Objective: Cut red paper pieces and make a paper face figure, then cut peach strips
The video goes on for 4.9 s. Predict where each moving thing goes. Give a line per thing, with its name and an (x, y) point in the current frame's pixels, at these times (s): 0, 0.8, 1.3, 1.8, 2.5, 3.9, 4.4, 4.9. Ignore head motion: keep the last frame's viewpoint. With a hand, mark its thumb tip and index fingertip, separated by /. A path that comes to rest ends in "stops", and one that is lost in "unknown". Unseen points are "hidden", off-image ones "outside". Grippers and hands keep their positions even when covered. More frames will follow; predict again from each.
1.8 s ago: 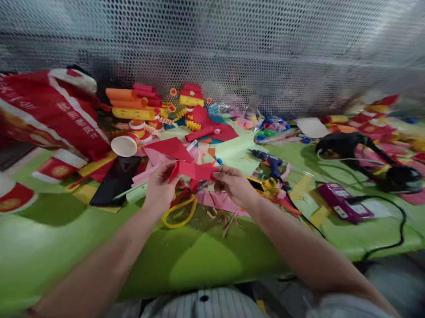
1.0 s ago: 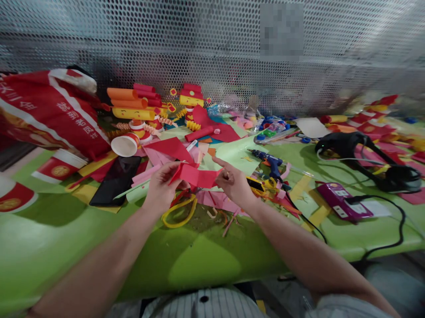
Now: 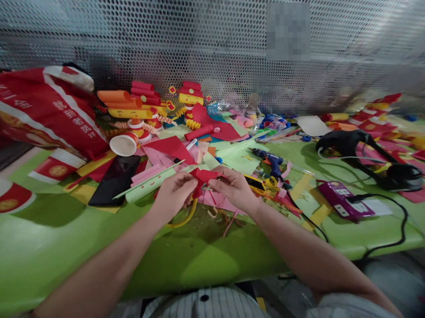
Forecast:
folded red paper piece: (203, 178) (204, 178) (197, 180) (193, 186) (200, 197) (199, 176) (201, 174) (198, 173)
left hand: (199, 182)/(195, 188) (205, 184)/(200, 183) (198, 177)/(193, 174) (196, 178)/(194, 173) (201, 188)/(199, 195) (204, 184)/(201, 184) (202, 182)/(203, 184) (206, 182)/(204, 182)
right hand: (209, 181)/(210, 183) (205, 185)/(207, 187) (206, 191)/(204, 193) (206, 198)/(201, 200) (209, 181)/(206, 185) (206, 183)/(207, 188) (207, 179)/(212, 187) (205, 179)/(212, 182)

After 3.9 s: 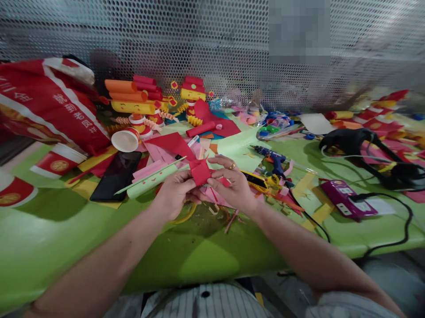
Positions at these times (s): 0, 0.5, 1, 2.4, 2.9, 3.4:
folded red paper piece: (201, 172) (203, 170) (200, 169) (204, 167) (219, 156) (237, 142)
scissors with yellow and red handles: (189, 211) (189, 211) (189, 211) (189, 211) (195, 195) (197, 192)
left hand: (206, 181)/(203, 180) (204, 178)/(205, 181) (208, 179)/(206, 178) (202, 178)/(198, 187) (198, 182)/(197, 186) (182, 200)/(191, 179)
right hand: (208, 179)/(209, 185) (209, 175)/(214, 184) (206, 175)/(214, 178) (208, 176)/(209, 189) (218, 166)/(219, 169) (235, 152)/(237, 156)

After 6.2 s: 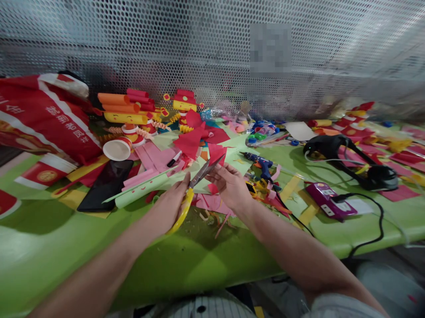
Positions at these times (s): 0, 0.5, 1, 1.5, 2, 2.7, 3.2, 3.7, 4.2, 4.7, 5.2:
right hand: (216, 165)/(219, 168) (216, 165)/(220, 168) (216, 166)/(220, 169) (215, 165)/(215, 166) (216, 165)/(213, 165) (215, 164)/(212, 165) (213, 167)/(212, 167) (214, 164)/(211, 169) (214, 166)/(210, 172) (214, 167)/(211, 171) (217, 168)/(213, 175)

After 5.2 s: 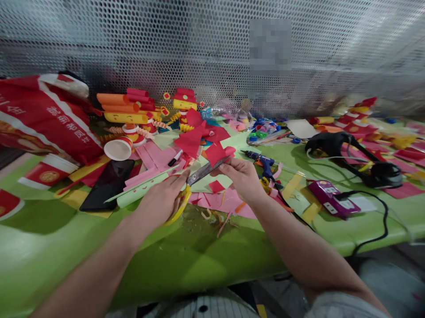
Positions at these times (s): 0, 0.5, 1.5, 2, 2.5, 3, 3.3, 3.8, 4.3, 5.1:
left hand: (177, 192)/(189, 171) (174, 193)/(189, 173) (182, 195)/(196, 179) (182, 193)/(196, 178) (180, 193)/(191, 177) (181, 194)/(191, 180) (182, 194)/(190, 188) (192, 196)/(196, 197) (195, 190)/(198, 194) (195, 185)/(197, 191)
right hand: (218, 167)/(214, 174) (219, 168)/(217, 176) (219, 165)/(218, 173) (219, 169)/(219, 177) (220, 170)/(219, 179) (222, 172)/(223, 181) (224, 173)/(225, 181) (225, 169)/(226, 177) (222, 164)/(223, 175) (221, 169)/(220, 178)

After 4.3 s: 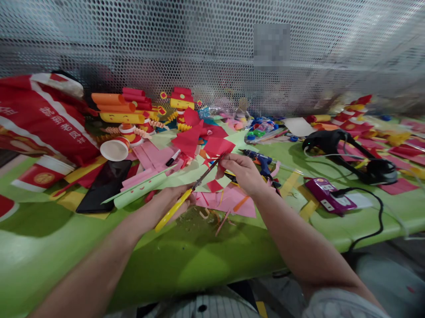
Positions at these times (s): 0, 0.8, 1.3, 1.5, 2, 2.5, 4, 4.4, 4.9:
folded red paper piece: (218, 148) (215, 152) hidden hidden hidden hidden hidden (210, 167) (208, 169)
scissors with yellow and red handles: (191, 189) (191, 191) (179, 178) (176, 176) (177, 179) (178, 179) (182, 181) (178, 177) (168, 171)
small red oval paper cutout: hidden hidden (210, 173) (201, 175) (195, 183) (194, 184) hidden hidden (197, 180)
left hand: (193, 190)/(196, 194) (193, 185)/(195, 191) (191, 190)/(191, 175) (194, 186)/(190, 171) (197, 188)/(193, 172) (196, 188)/(193, 175) (196, 194)/(200, 177) (187, 196)/(193, 172) (180, 184)/(181, 168)
right hand: (220, 163)/(220, 174) (218, 169)/(218, 178) (207, 171)/(208, 179) (200, 179)/(201, 182) (194, 187)/(192, 187) (194, 186)/(191, 187) (203, 172)/(204, 161) (209, 164)/(208, 169) (206, 170)/(208, 171)

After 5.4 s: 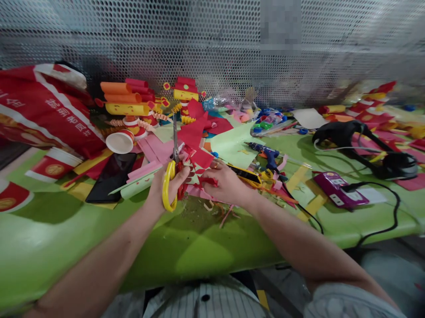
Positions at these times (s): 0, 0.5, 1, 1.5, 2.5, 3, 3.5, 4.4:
folded red paper piece: (202, 159) (200, 165) (216, 170) (214, 180) (220, 156) stops
scissors with yellow and red handles: (174, 166) (175, 168) (175, 168) (181, 170) (190, 176) (194, 179) stops
left hand: (191, 168)/(188, 162) (191, 177)/(188, 164) (188, 175)/(186, 162) (196, 173)/(192, 165) (190, 179)/(194, 172) (191, 192)/(196, 166) (191, 193)/(196, 164) (188, 190)/(194, 165)
right hand: (203, 184)/(201, 189) (202, 184)/(202, 190) (221, 185)/(221, 182) (204, 183)/(216, 189) (216, 157)/(216, 159) (215, 159)/(215, 159) (213, 162)/(213, 162) (213, 162)/(213, 164)

